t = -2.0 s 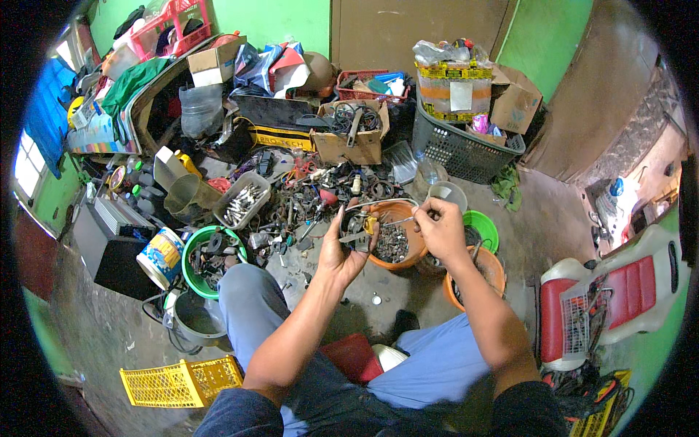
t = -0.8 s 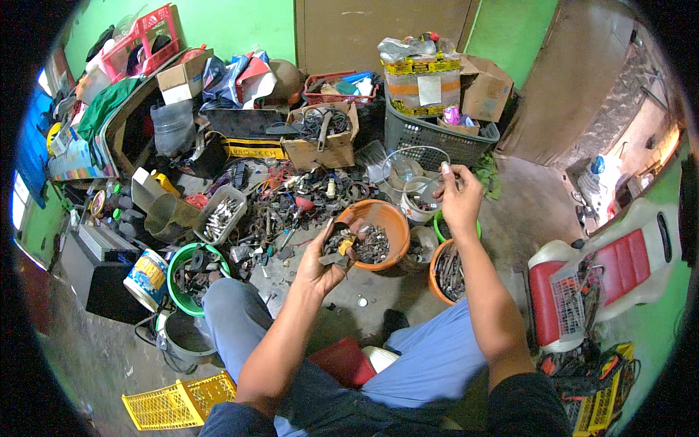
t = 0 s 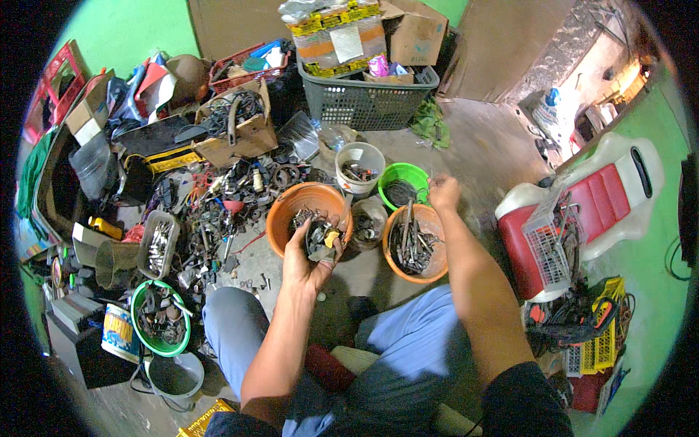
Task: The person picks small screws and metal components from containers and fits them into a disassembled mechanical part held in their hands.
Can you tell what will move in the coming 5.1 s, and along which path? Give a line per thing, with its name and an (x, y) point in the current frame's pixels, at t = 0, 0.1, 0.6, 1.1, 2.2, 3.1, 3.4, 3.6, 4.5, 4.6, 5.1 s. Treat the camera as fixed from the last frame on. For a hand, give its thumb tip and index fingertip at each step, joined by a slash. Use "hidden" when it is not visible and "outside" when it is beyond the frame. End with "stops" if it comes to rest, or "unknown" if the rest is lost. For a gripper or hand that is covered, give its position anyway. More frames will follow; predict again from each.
handful of small metal parts with a yellow piece: (321, 239) (327, 238) (332, 239) (324, 240) (228, 294) (223, 296) (231, 287) (233, 284) (242, 271) (241, 274) (250, 269)
small metal screw: hidden hidden hidden hidden hidden hidden hidden hidden (268, 204) (273, 195) (313, 190)
left hand: (305, 220)/(320, 214) (311, 220)/(326, 215) (318, 220)/(333, 214) (310, 218)/(327, 212) (202, 276)/(216, 268) (200, 277)/(217, 275) (205, 265)/(222, 263) (210, 262)/(228, 259) (221, 250)/(236, 248) (219, 252)/(234, 249) (227, 249)/(243, 244)
right hand: (431, 178)/(435, 182) (436, 184)/(439, 188) (430, 177)/(430, 179) (429, 188)/(434, 192) (210, 283)/(203, 274) (222, 313)/(221, 295) (229, 300)/(223, 281) (237, 295)/(233, 276) (263, 212)/(273, 197) (270, 199)/(279, 190) (307, 198)/(311, 191)

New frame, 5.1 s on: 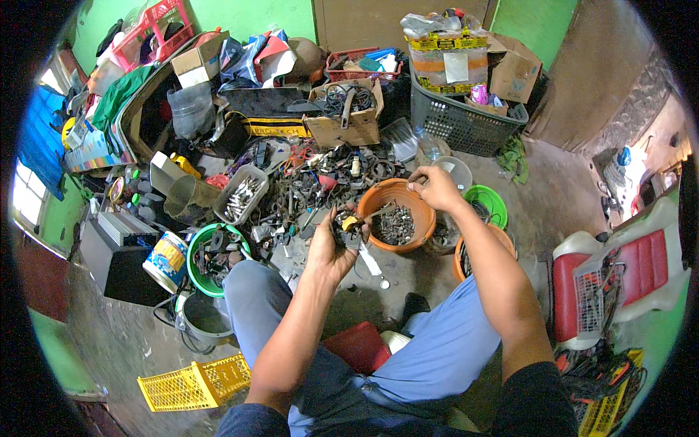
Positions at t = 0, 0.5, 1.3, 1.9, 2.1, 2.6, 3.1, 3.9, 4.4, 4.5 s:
left hand: (331, 207)/(349, 207) (325, 208)/(344, 205) (319, 208)/(338, 205) (322, 207)/(339, 209) (321, 207)/(338, 211) (327, 208)/(346, 214) (330, 206)/(357, 207) (341, 197)/(356, 201) stops
right hand: (410, 187)/(413, 182) (366, 229)/(372, 210) (357, 226)/(358, 227) (350, 234)/(350, 238) (348, 234)/(348, 239) (351, 228)/(355, 240) (363, 211)/(361, 226) (366, 224)/(372, 235) (372, 219)/(380, 230) (374, 217)/(383, 226)

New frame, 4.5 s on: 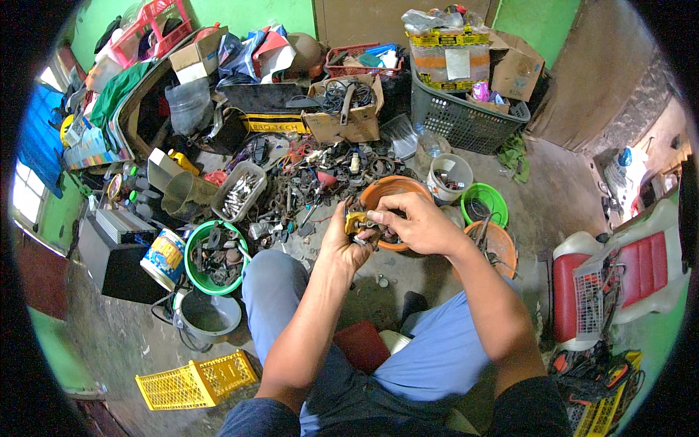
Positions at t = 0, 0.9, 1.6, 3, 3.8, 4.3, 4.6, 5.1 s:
handful of small metal parts with a yellow piece: (358, 226) (395, 221) (382, 210) (350, 223) (354, 223) (340, 218) (351, 220) (355, 223)
left hand: (344, 196)/(361, 201) (385, 194)/(399, 200) (356, 179)/(384, 190) (347, 205)/(358, 208) (350, 202)/(363, 207) (331, 196)/(344, 201) (333, 192)/(355, 200) (330, 192)/(360, 201)
right hand: (373, 216)/(382, 225) (468, 192)/(469, 190) (425, 175)/(426, 168) (362, 218)/(364, 211) (365, 222)/(372, 210) (411, 192)/(411, 185) (408, 201)/(408, 191) (407, 193)/(409, 186)

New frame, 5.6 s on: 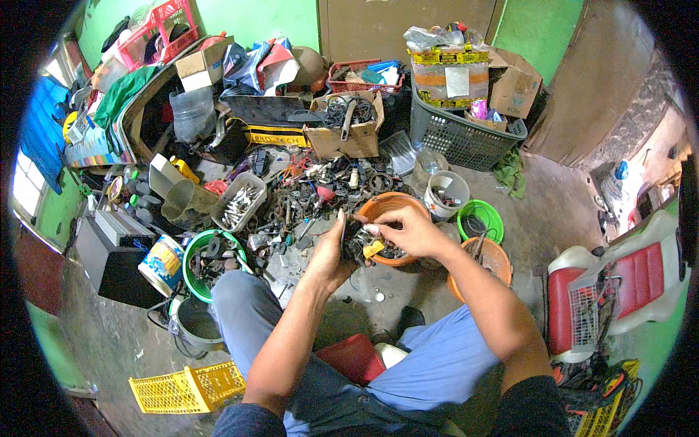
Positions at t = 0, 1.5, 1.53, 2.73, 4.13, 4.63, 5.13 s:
handful of small metal parts with a yellow piece: (362, 244) (352, 238) (351, 239) (353, 235) (349, 235) (350, 234) (338, 231)
flat grey metal plate: hidden hidden hidden hidden (362, 231) (362, 233) (380, 214)
left hand: (340, 209)/(366, 220) (327, 211)/(355, 217) (329, 211)/(356, 217) (335, 215)/(354, 212) (336, 217)/(351, 216) (334, 213)/(349, 210) (324, 212)/(340, 215)
right hand: (371, 229)/(371, 229) (404, 199)/(408, 186) (405, 200)/(408, 188) (369, 243)/(366, 227) (361, 243)/(360, 218) (363, 246)/(363, 220) (387, 205)/(378, 211)

